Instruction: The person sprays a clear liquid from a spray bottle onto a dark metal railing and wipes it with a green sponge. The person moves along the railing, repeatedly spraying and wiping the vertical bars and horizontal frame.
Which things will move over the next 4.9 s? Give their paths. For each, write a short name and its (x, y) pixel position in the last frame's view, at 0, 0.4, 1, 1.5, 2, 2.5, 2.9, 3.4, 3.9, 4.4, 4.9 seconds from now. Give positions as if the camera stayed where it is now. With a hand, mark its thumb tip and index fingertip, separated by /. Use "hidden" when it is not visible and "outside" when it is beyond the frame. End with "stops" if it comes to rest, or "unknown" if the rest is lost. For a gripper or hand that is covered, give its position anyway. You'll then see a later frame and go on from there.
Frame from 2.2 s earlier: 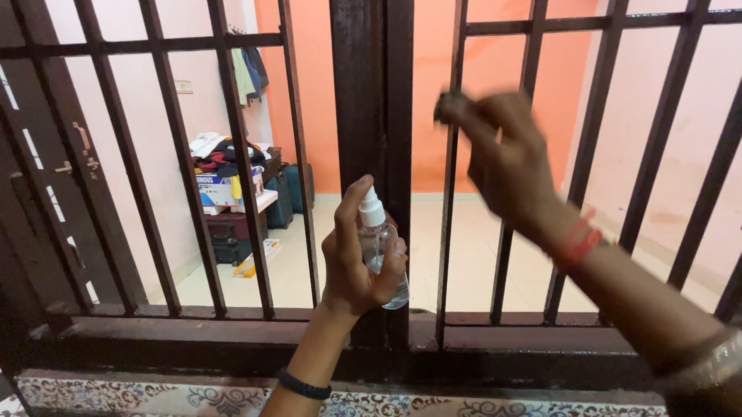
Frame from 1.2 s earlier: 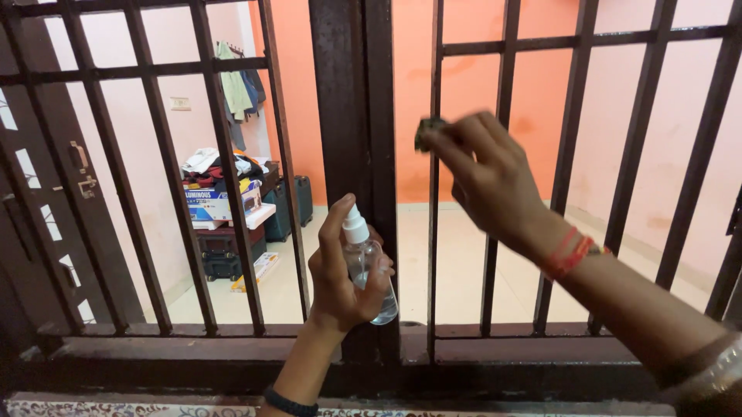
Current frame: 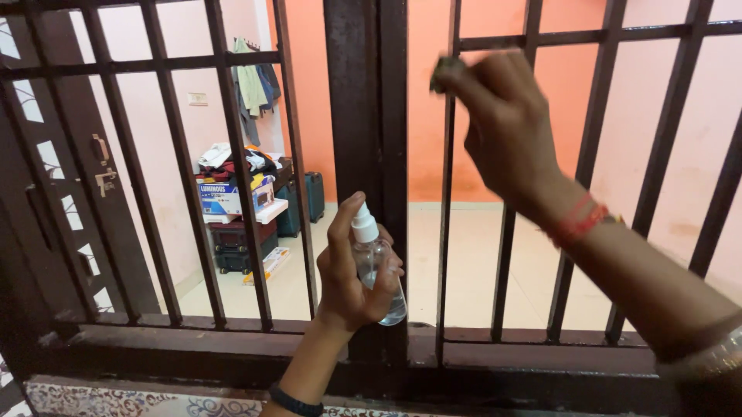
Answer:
small green sponge: (445, 75) (440, 53) (439, 162) (435, 206) (433, 243) (432, 257) (433, 207) (431, 228) (428, 260) (430, 286) (427, 299)
right hand: (464, 85)/(439, 78) (450, 62)/(440, 66) (462, 172)/(431, 161) (451, 212)/(426, 197) (452, 248)/(422, 232) (456, 264)/(424, 246) (444, 221)/(424, 203) (457, 245)/(425, 225) (450, 276)/(421, 257) (445, 299)/(419, 284) (436, 315)/(416, 291)

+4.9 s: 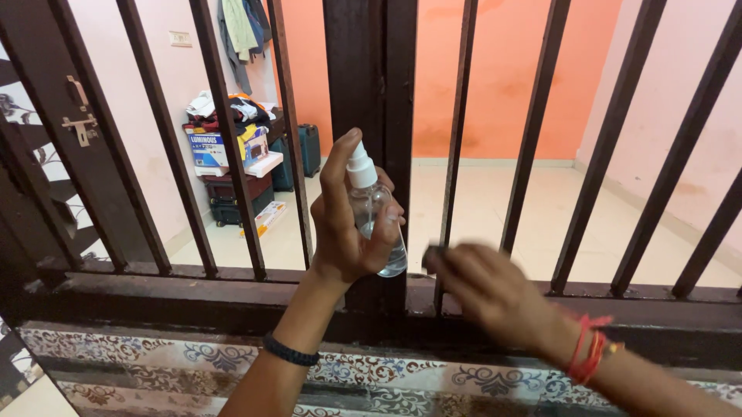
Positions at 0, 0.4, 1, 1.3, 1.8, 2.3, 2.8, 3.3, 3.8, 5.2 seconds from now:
small green sponge: (436, 258) (440, 223) (483, 228) (489, 232) (450, 241) (443, 268) (440, 270) (448, 255) (453, 216) (474, 74)
right hand: (445, 275)/(426, 250) (451, 239)/(429, 218) (488, 235)/(475, 201) (477, 243)/(485, 223) (458, 269)/(437, 248) (454, 286)/(433, 272) (461, 298)/(438, 278) (461, 274)/(439, 260) (474, 244)/(453, 226) (484, 115)/(473, 81)

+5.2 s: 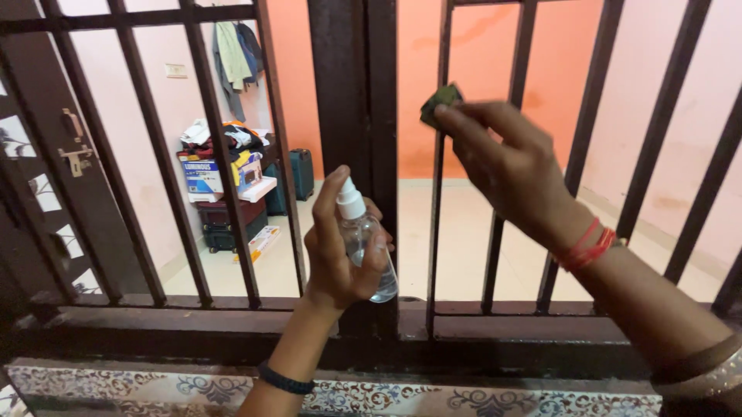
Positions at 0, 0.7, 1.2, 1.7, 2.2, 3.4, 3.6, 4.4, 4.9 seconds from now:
small green sponge: (442, 108) (435, 176) (435, 148) (437, 107) (439, 56) (437, 95) (440, 3) (437, 119) (435, 133)
right hand: (454, 143)/(441, 115) (442, 194)/(428, 169) (443, 165)/(428, 136) (446, 137)/(431, 104) (445, 85)/(429, 54) (446, 125)/(427, 95) (451, 30)/(441, 4) (450, 147)/(429, 115) (450, 165)/(431, 137)

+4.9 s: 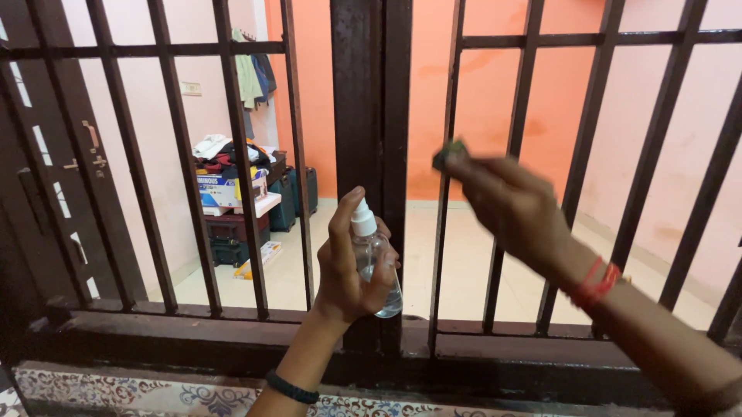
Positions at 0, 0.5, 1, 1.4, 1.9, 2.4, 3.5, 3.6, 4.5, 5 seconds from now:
small green sponge: (450, 156) (453, 171) (446, 206) (444, 236) (442, 254) (440, 264) (438, 236) (439, 232) (447, 185) (451, 155)
right hand: (462, 187)/(446, 160) (460, 206)/(446, 182) (460, 242)/(446, 215) (457, 273)/(440, 247) (464, 295)/(442, 265) (449, 291)/(432, 270) (451, 261)/(434, 235) (450, 254)/(431, 228) (453, 206)/(437, 179) (458, 177)/(445, 147)

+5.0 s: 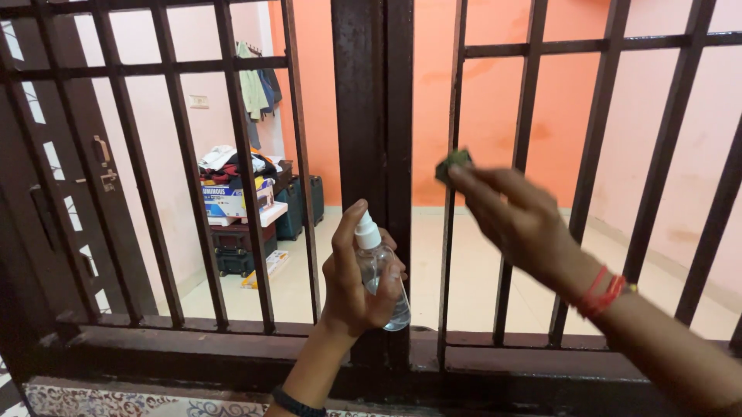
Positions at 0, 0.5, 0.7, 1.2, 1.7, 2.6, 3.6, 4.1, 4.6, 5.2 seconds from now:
small green sponge: (453, 168) (453, 131) (458, 77) (456, 113) (452, 152) (450, 225) (441, 299) (446, 288) (445, 283) (442, 345)
right hand: (461, 189)/(448, 161) (463, 154)/(449, 128) (466, 112)/(454, 83) (464, 144)/(450, 121) (457, 181)/(441, 156) (455, 249)/(438, 225) (454, 320)/(434, 298) (462, 310)/(446, 287) (464, 321)/(444, 291) (458, 376)/(437, 347)

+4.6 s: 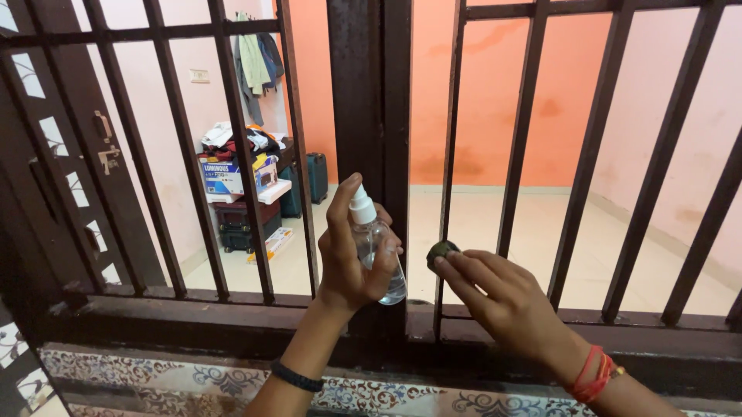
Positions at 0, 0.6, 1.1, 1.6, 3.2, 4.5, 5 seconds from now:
clear spray bottle with white nozzle: (374, 244) (376, 247) (385, 273) (378, 360) (395, 399) (414, 316) (417, 231)
small green sponge: (443, 256) (439, 317) (440, 330) (436, 327) (439, 331) hidden hidden
left hand: (387, 236)/(356, 176) (391, 235)/(363, 178) (402, 261)/(385, 202) (397, 346)/(363, 290) (411, 383)/(393, 328) (432, 293)/(415, 249) (433, 200)/(406, 150)
right hand: (462, 294)/(442, 264) (454, 346)/(434, 319) (445, 356)/(435, 328) (441, 345)/(433, 320) (440, 353)/(430, 330) unknown

